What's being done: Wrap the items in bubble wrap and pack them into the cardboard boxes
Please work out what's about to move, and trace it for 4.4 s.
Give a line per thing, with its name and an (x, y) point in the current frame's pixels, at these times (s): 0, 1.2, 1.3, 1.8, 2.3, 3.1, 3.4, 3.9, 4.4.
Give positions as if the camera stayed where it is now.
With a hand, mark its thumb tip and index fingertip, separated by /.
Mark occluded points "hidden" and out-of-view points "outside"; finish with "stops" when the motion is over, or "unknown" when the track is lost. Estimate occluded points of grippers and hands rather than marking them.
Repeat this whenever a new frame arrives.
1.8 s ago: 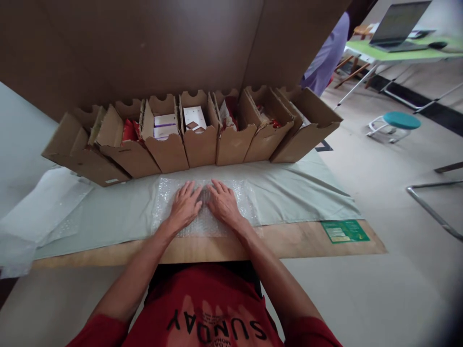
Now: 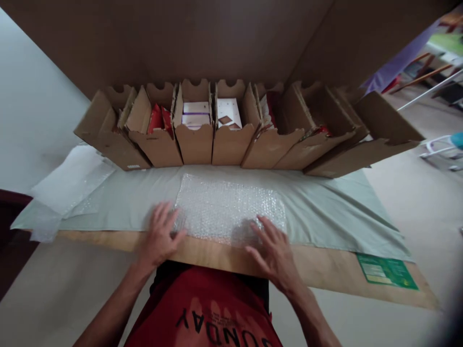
long bubble wrap sheet: (229, 209) (227, 215) (227, 219) (225, 235) (222, 231) (227, 229) (225, 230) (225, 221) (225, 219)
left hand: (180, 226)/(178, 208) (185, 233)/(193, 228) (190, 240)/(198, 227) (201, 239)/(213, 241) (204, 233)/(213, 235) (168, 229)/(178, 223) (177, 222)/(179, 224) (178, 212)/(174, 214) (175, 211)/(172, 204)
right hand: (251, 243)/(252, 223) (274, 246)/(265, 246) (277, 248)/(269, 248) (284, 313)/(273, 248) (261, 298)/(270, 268) (277, 260)/(273, 259) (279, 259)/(275, 249) (279, 240)/(283, 238) (279, 235)/(285, 229)

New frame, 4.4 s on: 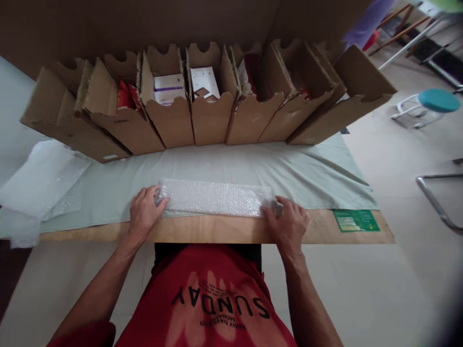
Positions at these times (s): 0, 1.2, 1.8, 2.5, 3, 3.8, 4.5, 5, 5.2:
long bubble wrap sheet: (216, 198) (221, 202) (210, 180) (210, 179) (209, 184) (210, 181) (208, 180) (209, 200) (225, 210)
left hand: (165, 197)/(161, 190) (201, 209)/(215, 201) (204, 204)/(205, 193) (203, 205)/(207, 195) (202, 215)/(210, 207) (200, 194)/(199, 184) (198, 183)/(194, 175) (206, 197)/(206, 189) (223, 212)/(226, 202)
right hand: (268, 204)/(273, 198) (244, 239)/(242, 224) (228, 196)/(224, 186) (220, 204)/(217, 184) (219, 209)/(214, 207) (216, 204)/(209, 195) (216, 194)/(208, 183) (214, 203)/(213, 192) (225, 215)/(224, 188)

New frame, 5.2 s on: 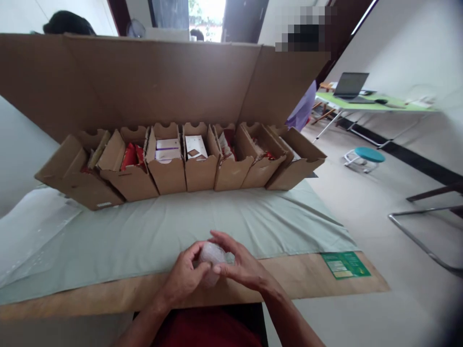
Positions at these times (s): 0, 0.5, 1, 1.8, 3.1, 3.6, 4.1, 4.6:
long bubble wrap sheet: (213, 260) (238, 270) (227, 249) (208, 255) (217, 164) (182, 184) (183, 189) (184, 194)
cardboard box with Super Meal carton: (296, 160) (296, 160) (296, 160) (300, 206) (217, 200) (217, 198) (220, 201) (216, 202)
left hand: (211, 263)/(214, 250) (233, 272)/(237, 263) (228, 250)/(224, 245) (209, 256)/(206, 249) (182, 216)/(176, 196) (186, 210)/(190, 203) (186, 210)/(190, 204) (183, 215)/(176, 193)
right hand: (213, 266)/(211, 236) (246, 262)/(244, 258) (318, 179)/(317, 165) (276, 181)/(277, 188) (228, 160)/(229, 161) (189, 179)/(190, 173) (188, 185)/(190, 185) (206, 177)/(208, 179)

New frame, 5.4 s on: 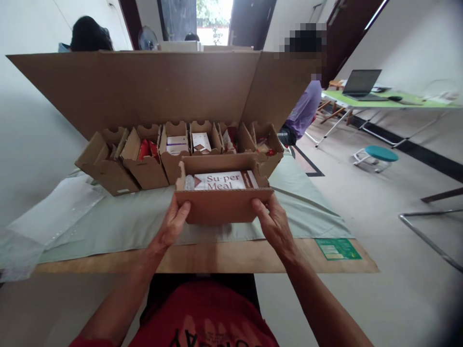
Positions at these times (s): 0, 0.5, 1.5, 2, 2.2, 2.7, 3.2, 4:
long bubble wrap sheet: (190, 182) (182, 174) hidden hidden hidden hidden hidden hidden
cardboard box with Super Meal carton: (224, 192) (220, 184) (219, 201) (255, 184) (269, 177) (300, 162) (294, 151) (294, 151)
cardboard box with snack packets: (266, 147) (266, 147) (266, 147) (266, 147) (266, 147) (266, 147) (266, 147) (295, 206)
left hand: (187, 199)/(186, 181) (182, 189)/(182, 168) (185, 242)/(172, 217) unknown
right hand: (253, 195)/(250, 186) (253, 187)/(253, 177) (246, 187)/(243, 178) unknown

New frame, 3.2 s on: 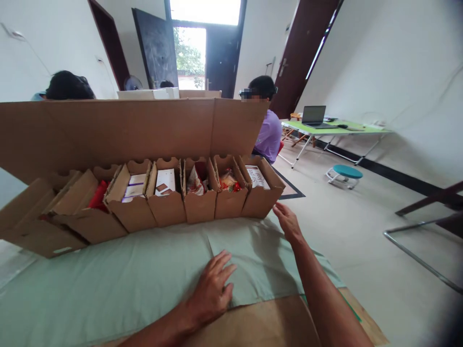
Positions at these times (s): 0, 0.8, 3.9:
cardboard box with snack packets: (229, 187) (257, 260) (206, 230)
left hand: (224, 285)/(236, 268) (182, 290)/(187, 263) (63, 324)/(71, 320)
right hand: (273, 204)/(272, 201) (301, 309)/(294, 293) (164, 307)/(174, 287)

